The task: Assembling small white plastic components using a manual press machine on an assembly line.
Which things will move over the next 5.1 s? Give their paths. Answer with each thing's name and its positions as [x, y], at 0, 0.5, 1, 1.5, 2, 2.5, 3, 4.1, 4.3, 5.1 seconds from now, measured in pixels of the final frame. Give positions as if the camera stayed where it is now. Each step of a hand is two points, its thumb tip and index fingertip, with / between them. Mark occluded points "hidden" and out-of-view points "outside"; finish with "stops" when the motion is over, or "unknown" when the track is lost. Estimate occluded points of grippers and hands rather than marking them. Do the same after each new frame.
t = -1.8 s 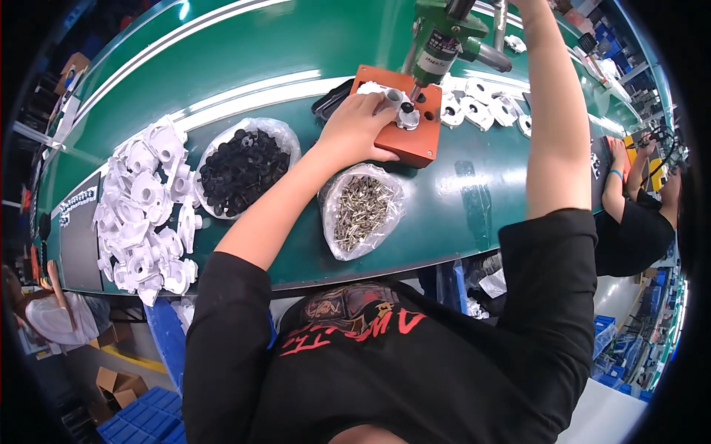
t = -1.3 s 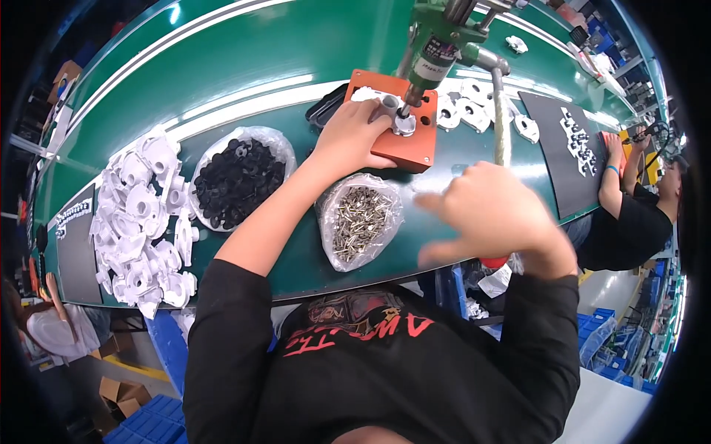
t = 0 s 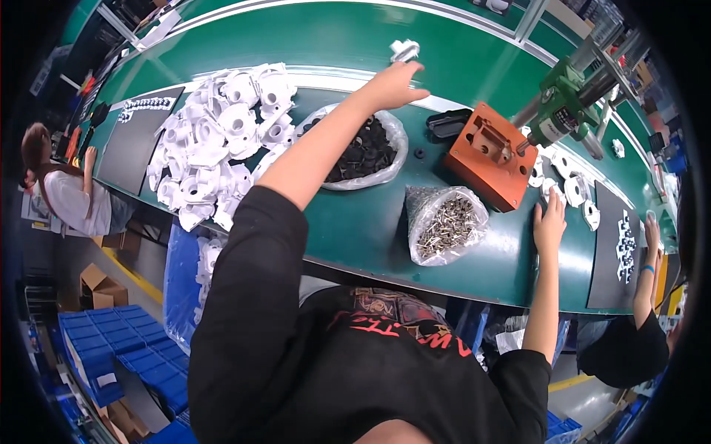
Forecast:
white plastic housing: [273, 85] [274, 87] [385, 135] [449, 202] [442, 205] [464, 194] [496, 135] [498, 146] stops
white plastic cover plate: [552, 192] [539, 220] [533, 205] [475, 218] [452, 214] [467, 208] hidden hidden hidden hidden
left hand: [425, 94]/[420, 66] [276, 110]/[270, 101] [356, 136]/[380, 112] [446, 217]/[443, 173] [441, 217]/[441, 174] [450, 210]/[447, 187] [478, 143]/[485, 138] [482, 154]/[489, 150] [482, 155]/[489, 151] [487, 160]/[490, 153]
right hand: [538, 205]/[553, 187] [530, 238]/[541, 218] [526, 234]/[544, 201] [470, 241]/[471, 177] [422, 247]/[464, 176] [473, 231]/[500, 167] [526, 197]/[528, 186] [511, 146]/[513, 138] [519, 145]/[521, 140] [509, 158]/[509, 151]

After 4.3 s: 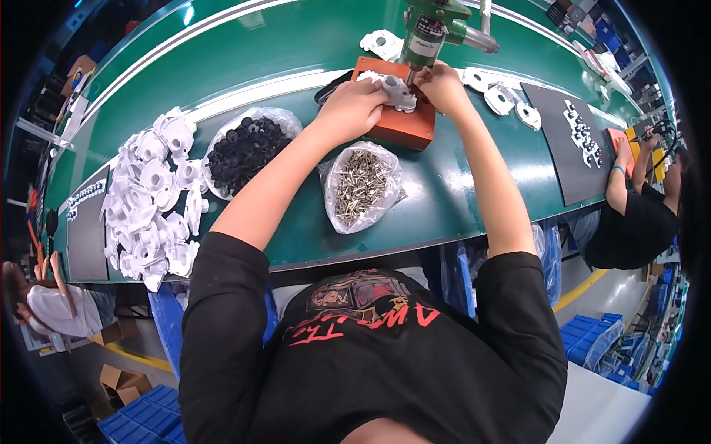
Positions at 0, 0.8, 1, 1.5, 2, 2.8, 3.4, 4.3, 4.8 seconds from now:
metal press lever: [485, 14] [485, 14] [485, 14] [485, 14] [485, 14] [485, 14] [485, 14] [485, 14] outside
small metal pin: hidden hidden hidden hidden [352, 167] [415, 86] [413, 85] hidden hidden
right hand: [417, 80]/[418, 75] [409, 96]/[408, 90] [411, 103]/[407, 92] [365, 167]/[365, 158] [358, 168]/[361, 164] [417, 87]/[418, 88] [413, 89]/[414, 85] [454, 87]/[459, 74] outside

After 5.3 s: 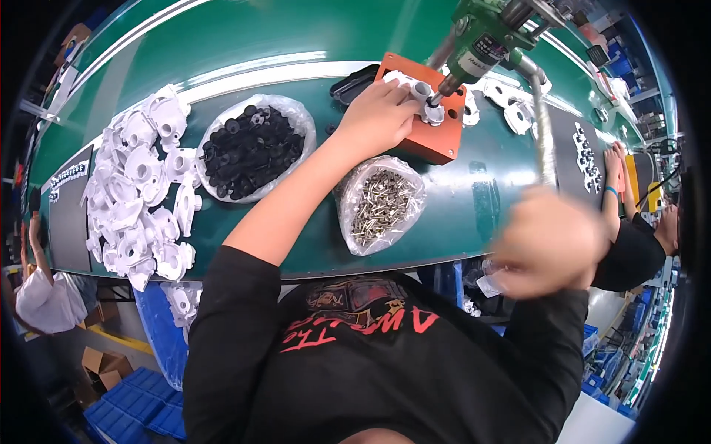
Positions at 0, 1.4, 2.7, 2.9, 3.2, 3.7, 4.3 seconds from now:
white plastic housing: [419, 93] [387, 65] stops
white plastic housing: hidden [187, 101] [335, 225] [324, 236] [321, 242] [315, 260] [320, 273]
white plastic cover plate: [471, 109] [496, 131] [366, 217] [356, 222] [342, 236] [338, 253] [333, 265]
metal press lever: [544, 133] [572, 68] stops
left hand: [415, 115]/[419, 106] [353, 69]/[327, 30] [332, 219]/[349, 198] [335, 239]/[350, 209] [342, 258]/[350, 215] [331, 228]/[323, 224] [310, 250]/[320, 249]
right hand: [547, 202]/[556, 200] [478, 144]/[494, 131] [351, 254]/[325, 234] [346, 264]/[318, 240] [343, 277]/[306, 253] [336, 297]/[297, 262] [335, 308]/[307, 253]

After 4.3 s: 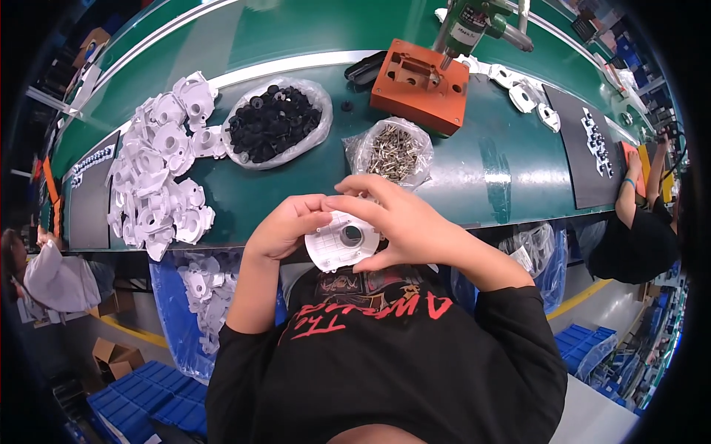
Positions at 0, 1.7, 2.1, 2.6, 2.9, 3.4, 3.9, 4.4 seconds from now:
white plastic housing: [341, 236] [423, 73] stops
small black plastic wheel: hidden hidden hidden [274, 88] [310, 82] [373, 76] [433, 77] [441, 85]
small metal pin: hidden [395, 165] [394, 162] [428, 150] [457, 155] [495, 166] [503, 170] [468, 103]
left hand: [329, 208]/[337, 212] [417, 82]/[415, 80] [408, 82]/[408, 72] [272, 92]/[263, 84] [287, 75]/[275, 75] [431, 46]/[425, 47] [426, 68]/[423, 60] [414, 91]/[408, 77]
right hand: [363, 265]/[330, 199] [405, 173]/[403, 165] [404, 168]/[401, 159] [432, 157]/[434, 149] [460, 157]/[461, 151] [497, 169]/[499, 164] [504, 174]/[507, 169] [470, 106]/[472, 104]

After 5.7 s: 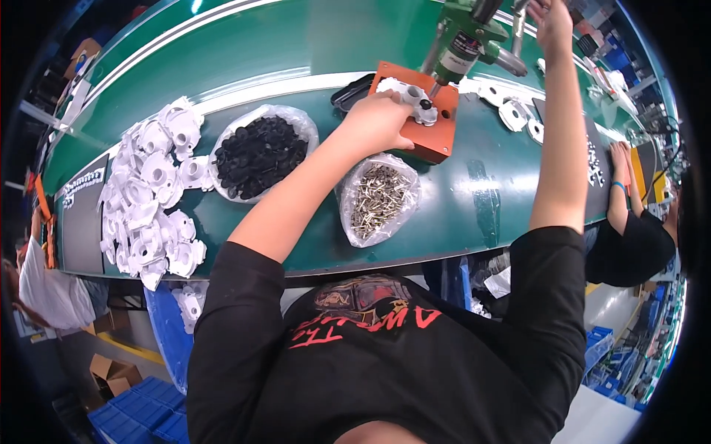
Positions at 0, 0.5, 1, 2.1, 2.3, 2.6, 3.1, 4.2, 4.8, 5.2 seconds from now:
white plastic housing: [408, 99] [416, 125] [415, 99] [270, 49] [274, 59] stops
white plastic housing: [182, 120] [182, 120] [182, 120] [182, 120] [182, 120] [173, 129] [193, 107] [375, 192] [414, 102] [410, 101]
white plastic cover plate: [513, 115] [513, 115] [513, 115] [495, 174] [501, 177] [511, 169] [515, 180] [381, 209] hidden hidden
metal press lever: [519, 28] [624, 102] [581, 80] [518, 38] stops
left hand: [406, 144]/[407, 112] [407, 172]/[412, 141] [417, 145]/[414, 112] [302, 72]/[281, 51] [223, 101]/[211, 80] [184, 143]/[183, 130] [175, 102]/[189, 94] [319, 182]/[345, 166] [391, 103]/[397, 95] [394, 111]/[398, 105]

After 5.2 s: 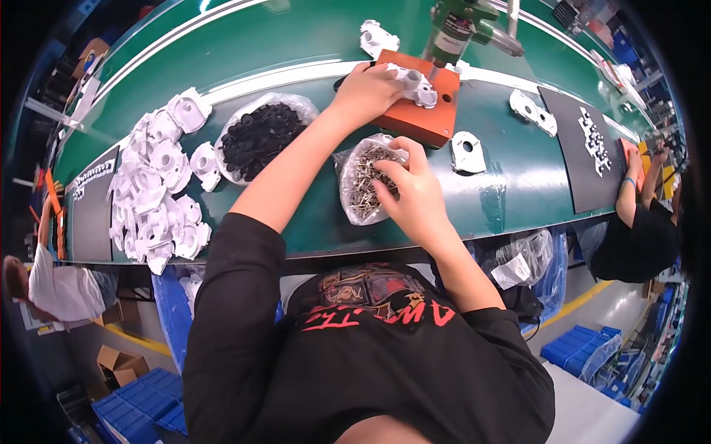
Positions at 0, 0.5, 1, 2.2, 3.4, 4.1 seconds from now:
small black plastic wheel: hidden hidden [235, 175] [417, 73] [425, 87] [425, 88]
small metal pin: hidden [378, 171] [385, 164] [447, 166] [451, 165] [446, 94]
left hand: [398, 96]/[401, 90] [265, 145]/[256, 138] [241, 177]/[229, 171] [421, 66]/[410, 67] [425, 80]/[427, 76] [413, 112]/[411, 83]
right hand: [379, 182]/[379, 164] [384, 173]/[388, 168] [390, 164]/[391, 162] [451, 169]/[453, 163] [455, 166]/[456, 160] [452, 94]/[451, 90]

